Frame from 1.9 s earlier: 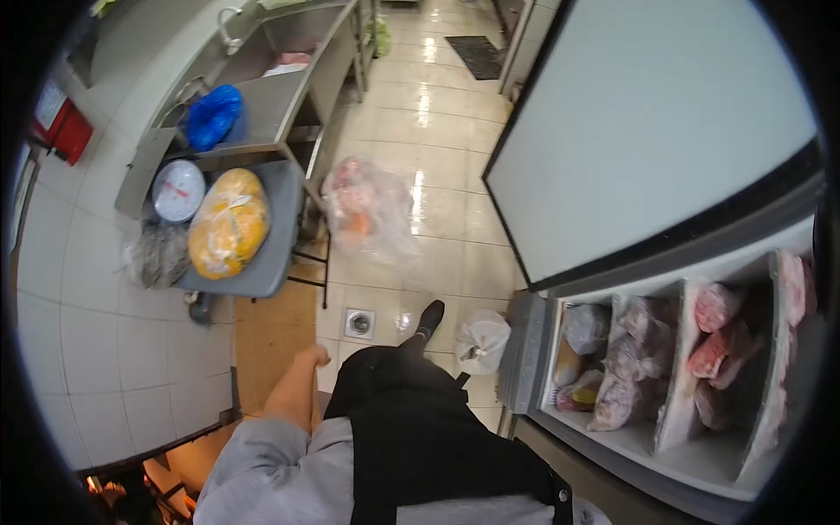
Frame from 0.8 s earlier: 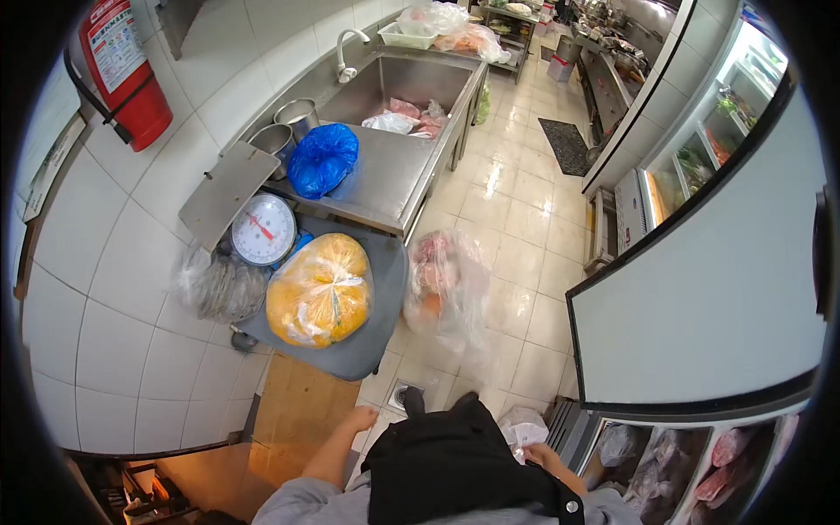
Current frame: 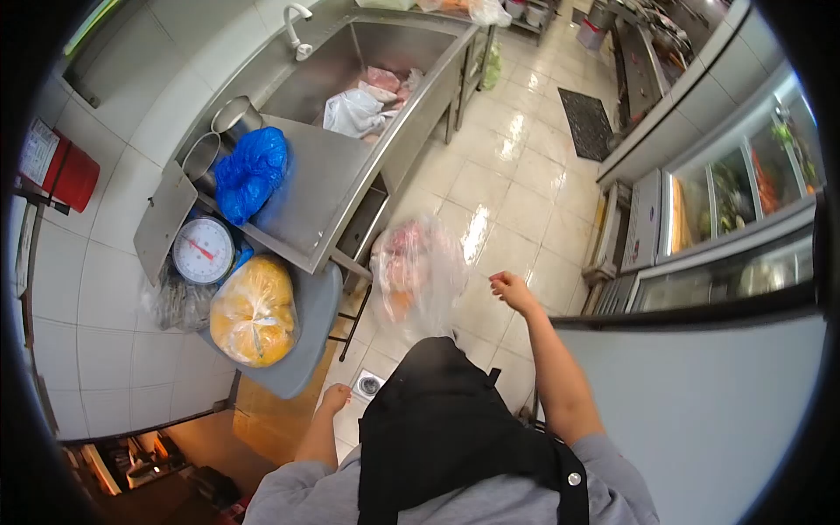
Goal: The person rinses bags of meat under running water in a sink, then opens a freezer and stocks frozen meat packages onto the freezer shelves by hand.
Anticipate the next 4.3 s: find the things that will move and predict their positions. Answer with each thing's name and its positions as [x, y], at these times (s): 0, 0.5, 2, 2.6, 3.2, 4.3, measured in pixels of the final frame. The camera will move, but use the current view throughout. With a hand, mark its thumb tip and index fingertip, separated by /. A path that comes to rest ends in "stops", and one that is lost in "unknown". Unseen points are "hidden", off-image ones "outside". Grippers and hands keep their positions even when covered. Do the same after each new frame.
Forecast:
left hand: [348, 390]/[350, 394] [338, 183]/[317, 171] [332, 61]/[320, 57] [310, 64]/[315, 61] [310, 75]/[318, 79] [314, 65]/[315, 61]
right hand: [496, 282]/[493, 282] [563, 203]/[562, 210] [295, 55]/[298, 57] [316, 58]/[314, 62] [320, 65]/[316, 73] [306, 52]/[308, 51]

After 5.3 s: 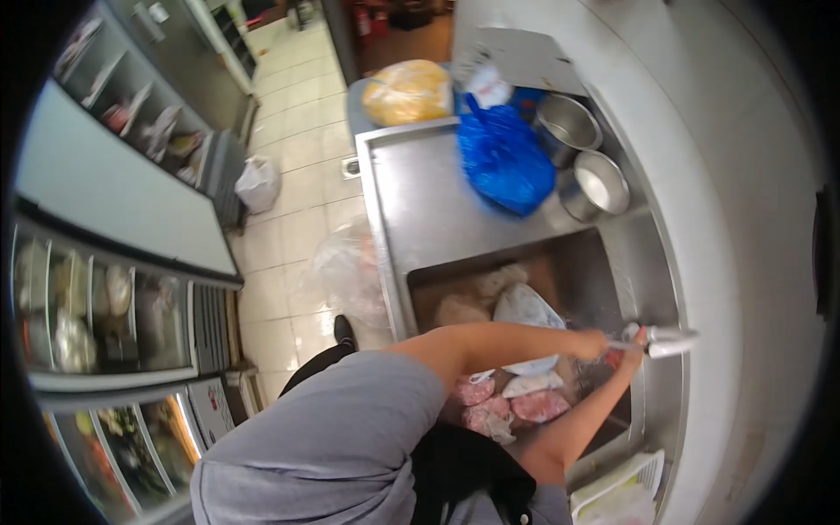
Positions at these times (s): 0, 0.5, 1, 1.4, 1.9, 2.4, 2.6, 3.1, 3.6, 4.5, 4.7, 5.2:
white faucet handle: [634, 333] [634, 334] [612, 337] [612, 337] [612, 337] hidden hidden hidden hidden hidden hidden hidden
left hand: [593, 354]/[597, 353] [321, 251]/[329, 237] [263, 392]/[266, 393] [228, 326]/[231, 323] [241, 281]/[246, 280] [230, 205]/[234, 206] [221, 211]/[224, 215] [225, 210]/[228, 214] [209, 145]/[210, 148] [303, 126]/[309, 130] [289, 136]/[294, 142] [197, 150]/[194, 157]
right hand: [642, 326]/[632, 333] [647, 335]/[635, 324] [475, 313]/[484, 310] [320, 259]/[330, 243] [264, 242]/[273, 229] [340, 216]/[347, 223] [323, 179]/[329, 184] [269, 107]/[273, 111] [169, 53]/[169, 52] [82, 83]/[82, 85] [78, 99]/[81, 100] [82, 112]/[80, 112]

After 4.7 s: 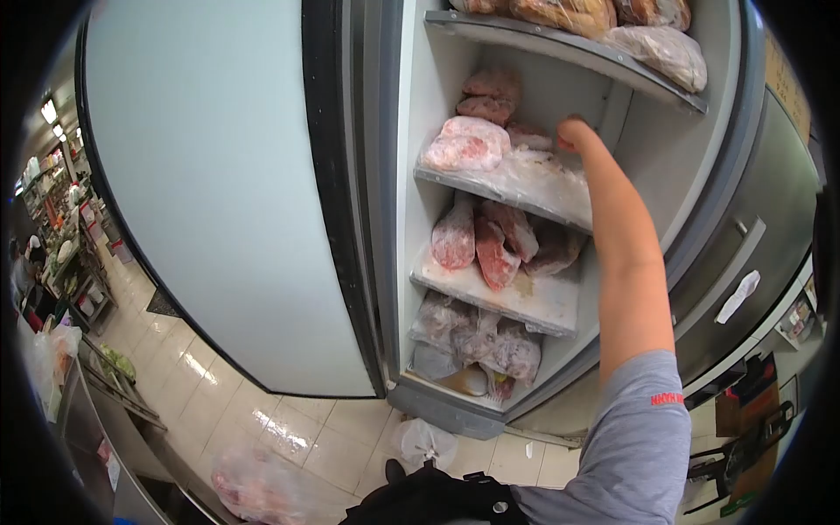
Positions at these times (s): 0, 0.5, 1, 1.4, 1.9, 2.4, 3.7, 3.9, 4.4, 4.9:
frosty white wrapped meat package: [529, 136] [529, 136] [533, 137] [532, 122] [547, 91] [472, 122] stops
left hand: outside [327, 434]/[323, 426] [535, 235]/[547, 195] [547, 239]/[549, 191] unknown
right hand: [559, 130]/[560, 139] [557, 151]/[561, 143] [559, 139]/[563, 136] [552, 110]/[556, 109] [584, 79]/[573, 84] [521, 117]/[516, 125] [482, 463]/[488, 461] [442, 464]/[447, 465] [381, 481]/[387, 481] [298, 456]/[303, 455]

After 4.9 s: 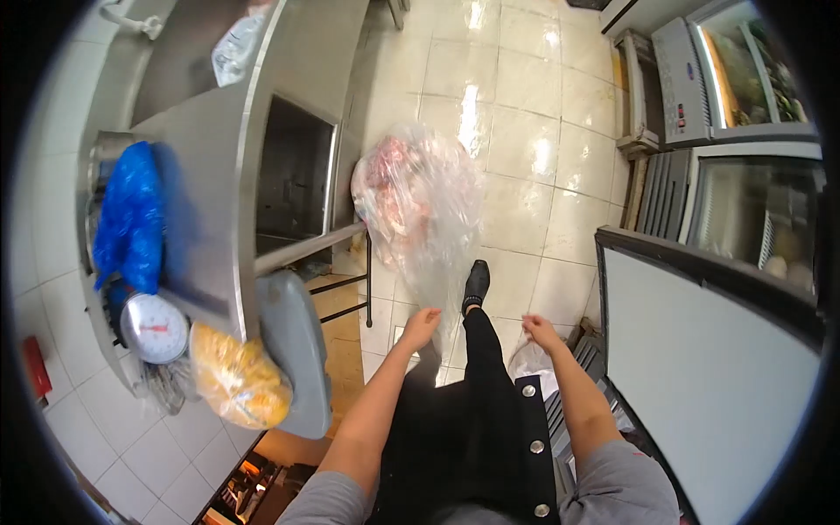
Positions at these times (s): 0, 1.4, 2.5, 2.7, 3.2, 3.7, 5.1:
pale pink meat package: hidden hidden [439, 212] [479, 245] [587, 483] hidden hidden
left hand: [438, 318]/[439, 311] [378, 190]/[374, 175] [402, 204]/[410, 203] [456, 250]/[447, 244] [600, 502]/[606, 466] outside [466, 470]/[470, 457]
right hand: [521, 323]/[521, 320] [450, 222]/[448, 219] [450, 209]/[449, 203] [502, 252]/[500, 247] [586, 494]/[585, 469] unknown

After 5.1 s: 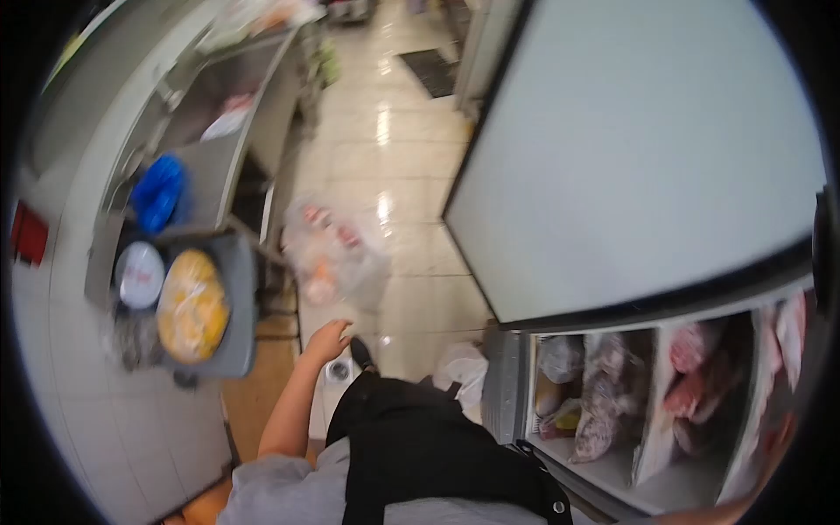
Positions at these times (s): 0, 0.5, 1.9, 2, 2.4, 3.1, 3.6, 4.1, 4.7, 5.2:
large clear plastic bag of meat: [333, 252] [333, 252] [323, 248] [320, 255] [325, 257] [348, 299] [348, 300] [351, 297] [352, 287] [385, 301]
red meat package: hidden hidden hidden hidden hidden [328, 271] [328, 271] [328, 271] [346, 274] [421, 310]
left hand: [349, 339]/[349, 323] [327, 285]/[313, 286] [288, 255]/[291, 256] [286, 258]/[290, 261] [292, 285]/[293, 292] [305, 352]/[306, 357] [333, 289]/[330, 280] [330, 308]/[311, 300] [356, 333]/[352, 328] [422, 307]/[437, 317]

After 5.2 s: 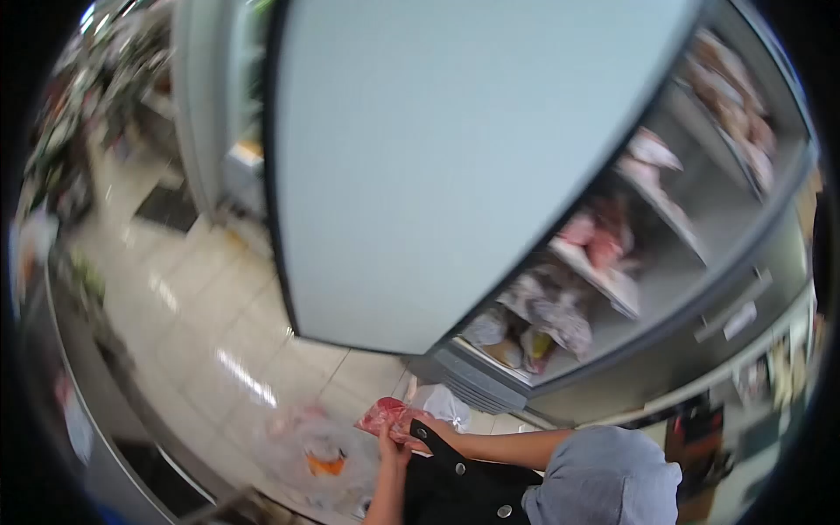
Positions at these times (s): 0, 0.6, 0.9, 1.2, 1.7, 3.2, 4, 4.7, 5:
large clear plastic bag of meat: [319, 455] [319, 455] [319, 455] [319, 455] [319, 455] [307, 446] [302, 440] [446, 446] [629, 400]
red meat package: [395, 423] [708, 237] [688, 170] [656, 181] hidden hidden hidden [682, 187] [682, 187]
pinkish-red meat package: hidden hidden hidden hidden hidden [283, 430] [302, 424] [711, 268] [698, 187]
left hand: [385, 417]/[400, 409] [674, 297]/[669, 275] [547, 345]/[541, 335] [436, 433]/[424, 431] [434, 459]/[422, 457] [297, 442]/[289, 434] [341, 455]/[327, 453] [705, 274]/[689, 221] [676, 280]/[676, 248]
right hand: [403, 440]/[403, 429] [723, 243]/[713, 232] [705, 171]/[696, 166] [664, 165]/[659, 168] [663, 176]/[664, 170] [310, 433]/[309, 427] [334, 434]/[327, 428] [705, 282]/[695, 270] [712, 191]/[707, 189]

